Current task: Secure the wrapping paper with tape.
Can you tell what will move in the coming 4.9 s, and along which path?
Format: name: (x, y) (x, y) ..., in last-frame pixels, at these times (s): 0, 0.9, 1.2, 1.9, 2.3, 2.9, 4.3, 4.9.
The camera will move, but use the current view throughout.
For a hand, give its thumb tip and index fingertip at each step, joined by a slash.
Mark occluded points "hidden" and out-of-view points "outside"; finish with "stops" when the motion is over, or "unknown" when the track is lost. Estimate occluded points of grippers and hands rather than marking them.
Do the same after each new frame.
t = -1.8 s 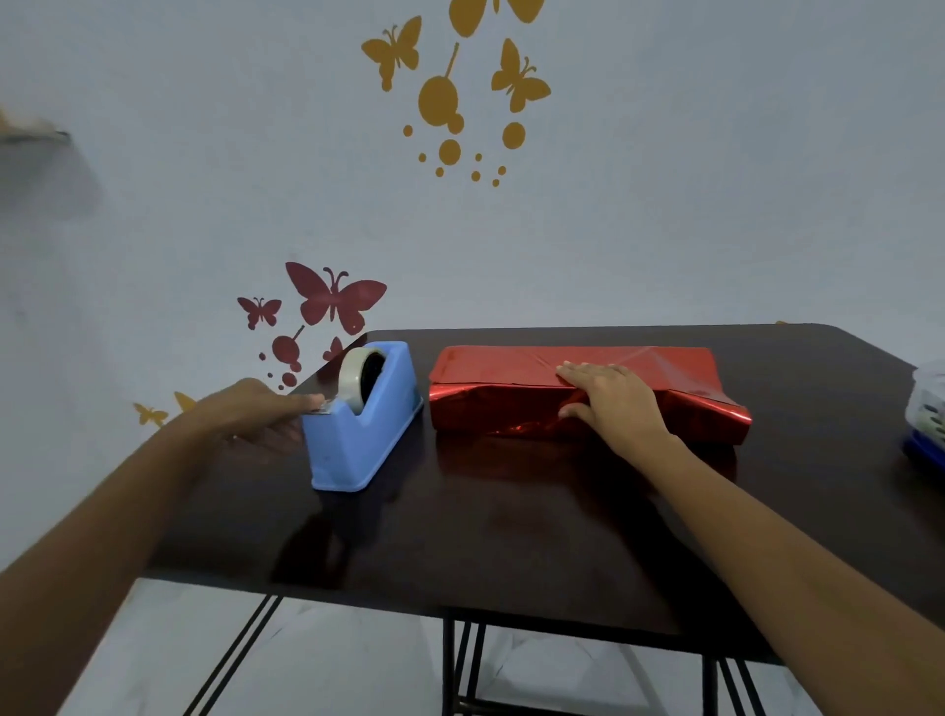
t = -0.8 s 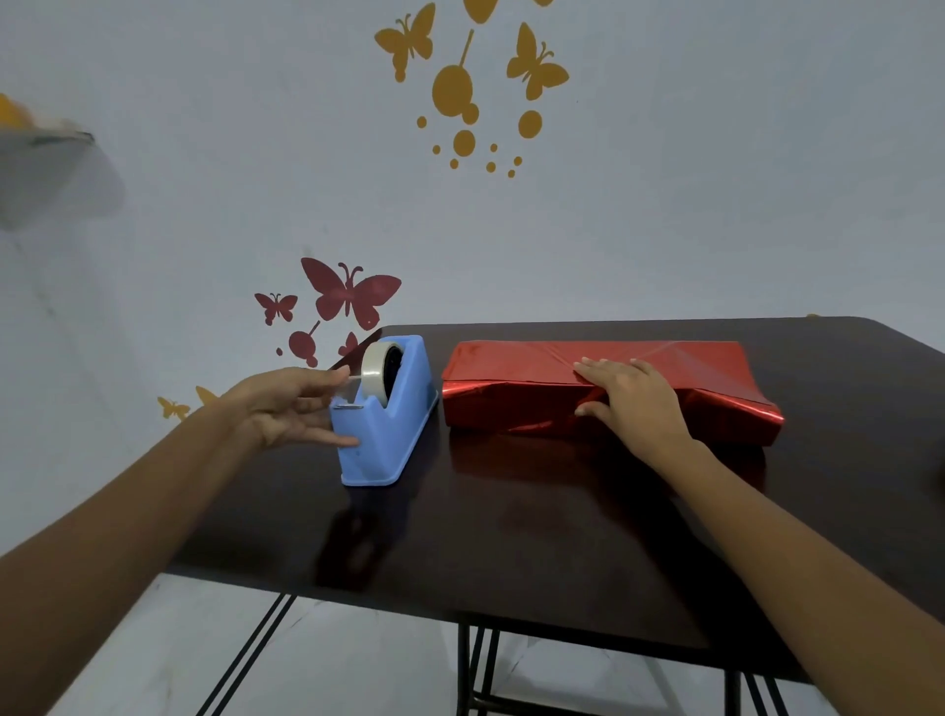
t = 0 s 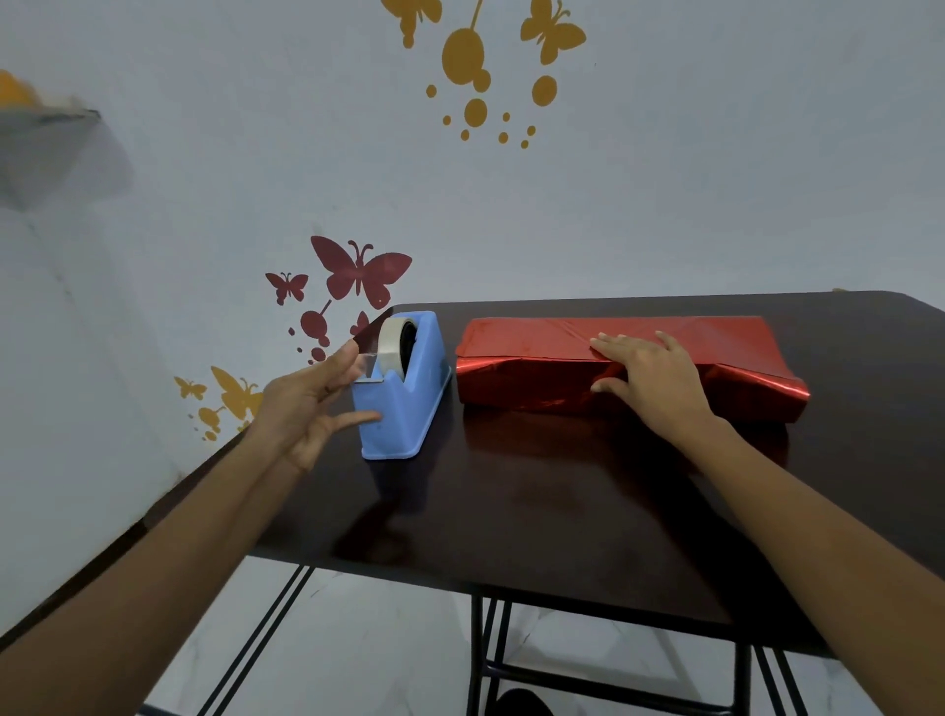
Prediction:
piece of clear tape: (368, 362) (371, 387) (369, 438) (537, 344) (551, 349) (552, 352) (553, 360) (546, 357)
left hand: (359, 347)/(365, 359) (379, 385)/(377, 403) (369, 416)/(367, 422) (549, 337)/(538, 352) (564, 347)/(546, 354) (565, 354)/(550, 361) (563, 361)/(541, 348) (554, 356)/(530, 353)

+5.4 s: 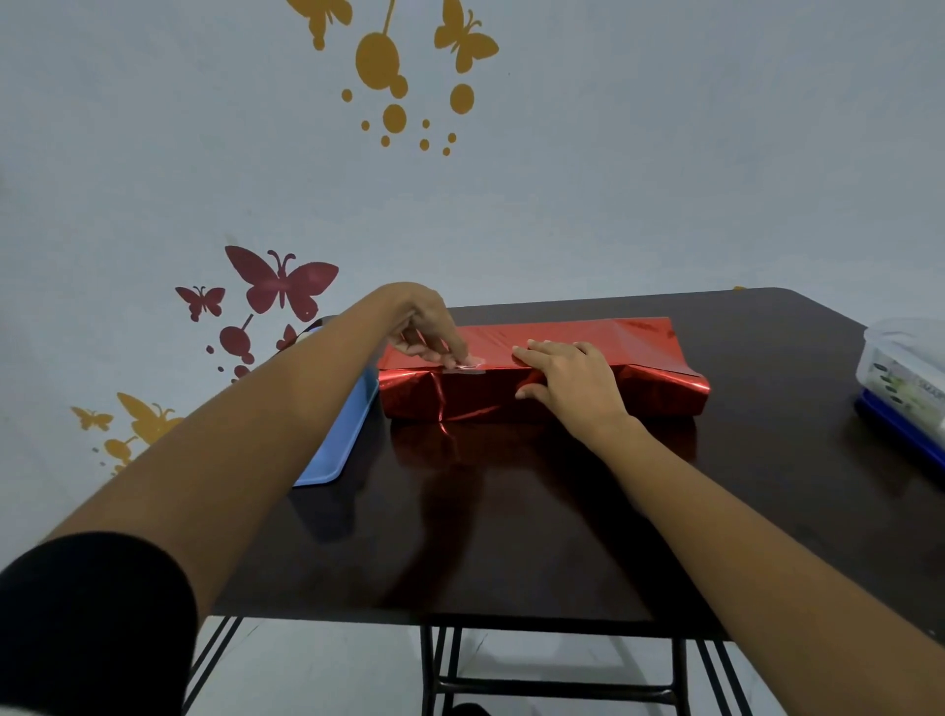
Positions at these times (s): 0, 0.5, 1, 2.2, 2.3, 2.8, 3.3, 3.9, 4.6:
left hand: (474, 366)/(457, 363) (473, 365)/(460, 359) (455, 361)/(447, 360) (457, 368)/(437, 366) (454, 370)/(436, 368) (475, 348)/(438, 369) (487, 355)/(463, 346) (462, 379)/(437, 377) (389, 307)/(391, 299)

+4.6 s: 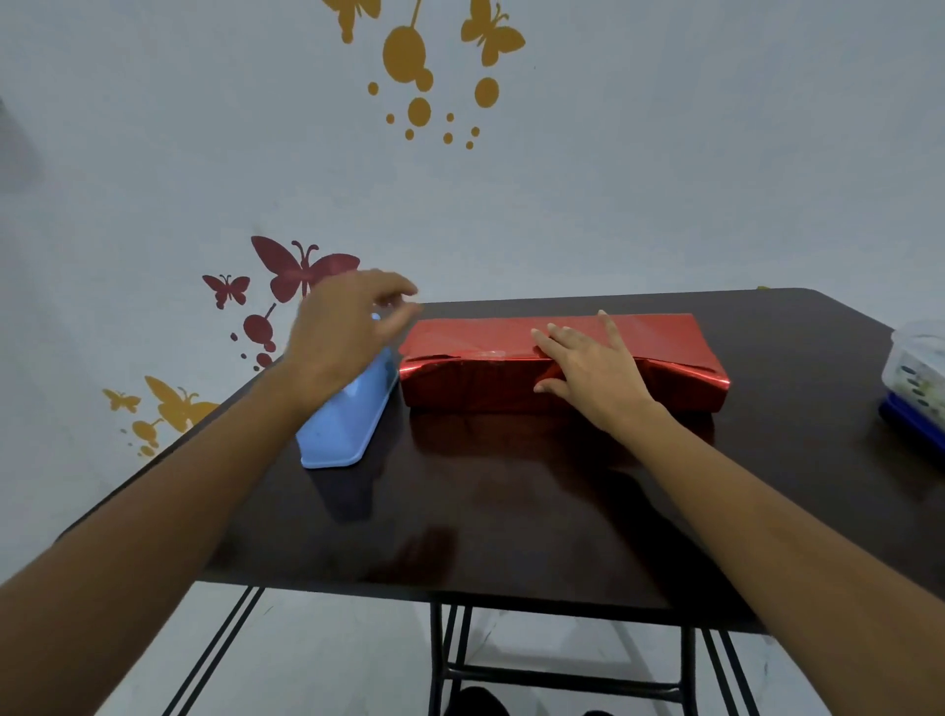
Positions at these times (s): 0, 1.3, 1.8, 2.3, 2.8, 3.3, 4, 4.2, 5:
piece of clear tape: hidden (307, 394) (303, 451) (563, 402) (614, 355) (604, 312) (634, 351) (636, 352) (632, 358)
left hand: (414, 296)/(415, 289) (306, 383)/(309, 384) (309, 434)/(314, 430) (566, 412)/(565, 406) (618, 364)/(613, 359) (602, 321)/(601, 320) (630, 351)/(621, 350) (635, 353)/(624, 350) (639, 354)/(624, 351)
right hand: (532, 379)/(531, 320) (316, 405)/(340, 374) (358, 382)/(355, 372) (555, 388)/(560, 396) (618, 347)/(615, 350) (633, 372)/(637, 332) (639, 373)/(642, 342) stops

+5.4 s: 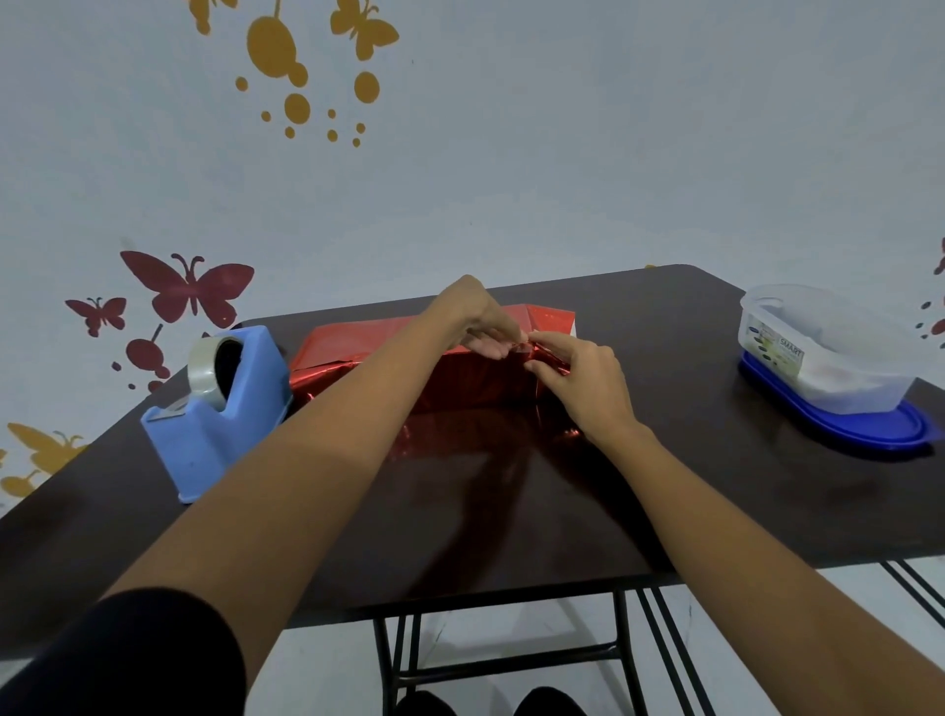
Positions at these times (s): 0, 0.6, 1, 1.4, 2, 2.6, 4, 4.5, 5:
left hand: (523, 336)/(512, 341) (520, 335)/(507, 340) (515, 339)/(501, 343) (501, 344)/(493, 347) (521, 351)/(516, 347) (502, 351)/(504, 341) (196, 379)/(150, 397) (183, 384)/(182, 390) (171, 421)/(167, 423)
right hand: (526, 362)/(526, 331) (537, 359)/(530, 330) (543, 359)/(530, 332) (548, 359)/(535, 320) (549, 359)/(538, 317) (544, 339)/(534, 318) (285, 414)/(291, 384) (185, 431)/(212, 400) (188, 434)/(216, 397)

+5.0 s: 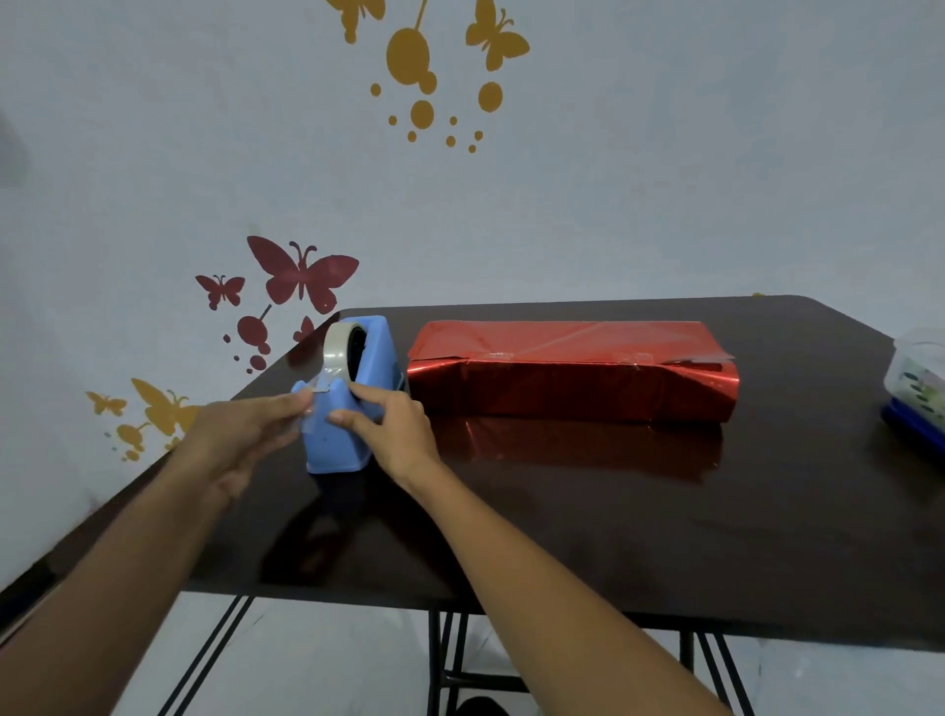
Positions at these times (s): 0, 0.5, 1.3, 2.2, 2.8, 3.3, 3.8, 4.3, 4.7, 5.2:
piece of clear tape: (316, 385) (310, 428) (552, 400) (522, 314) (566, 351) (573, 356) (571, 361) stops
left hand: (312, 395)/(307, 397) (313, 422)/(308, 424) (556, 413)/(560, 408) (517, 318)/(512, 319) (569, 351)/(565, 354) (564, 351)/(562, 358) (569, 358)/(558, 358) (578, 355)/(558, 360) (554, 360)/(546, 366) (569, 354)/(519, 363)
right hand: (326, 409)/(345, 378) (335, 419)/(346, 383) (545, 395)/(536, 378) (616, 318)/(640, 294) (604, 373)/(595, 350) stops

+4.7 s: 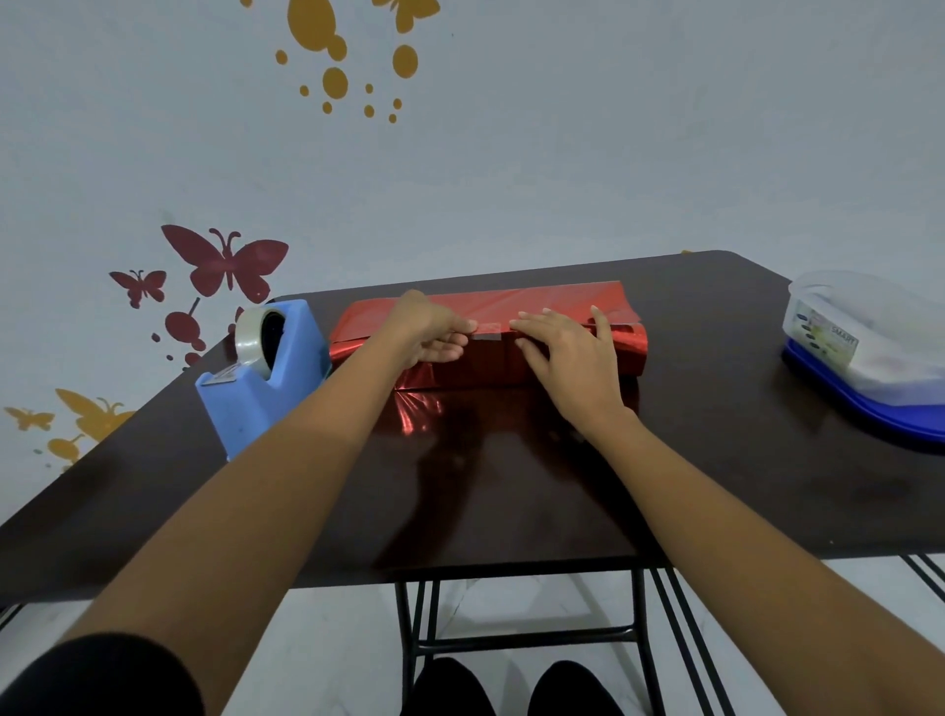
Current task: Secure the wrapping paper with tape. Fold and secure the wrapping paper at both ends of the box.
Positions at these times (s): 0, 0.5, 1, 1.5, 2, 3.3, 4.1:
box wrapped in shiny red paper: (487, 338) (487, 338) (487, 338) (487, 338) (487, 338) (447, 341) (473, 288)
left hand: (475, 330)/(468, 336) (490, 323)/(440, 336) (475, 334)/(476, 330) (438, 329)/(437, 324) (408, 338)/(399, 301) (428, 305)/(424, 306) (387, 239)/(398, 224)
right hand: (521, 335)/(514, 316) (521, 335)/(514, 316) (523, 335)/(513, 316) (521, 337)/(512, 316) (524, 344)/(518, 299) (478, 308)/(477, 303) (484, 286)/(500, 233)

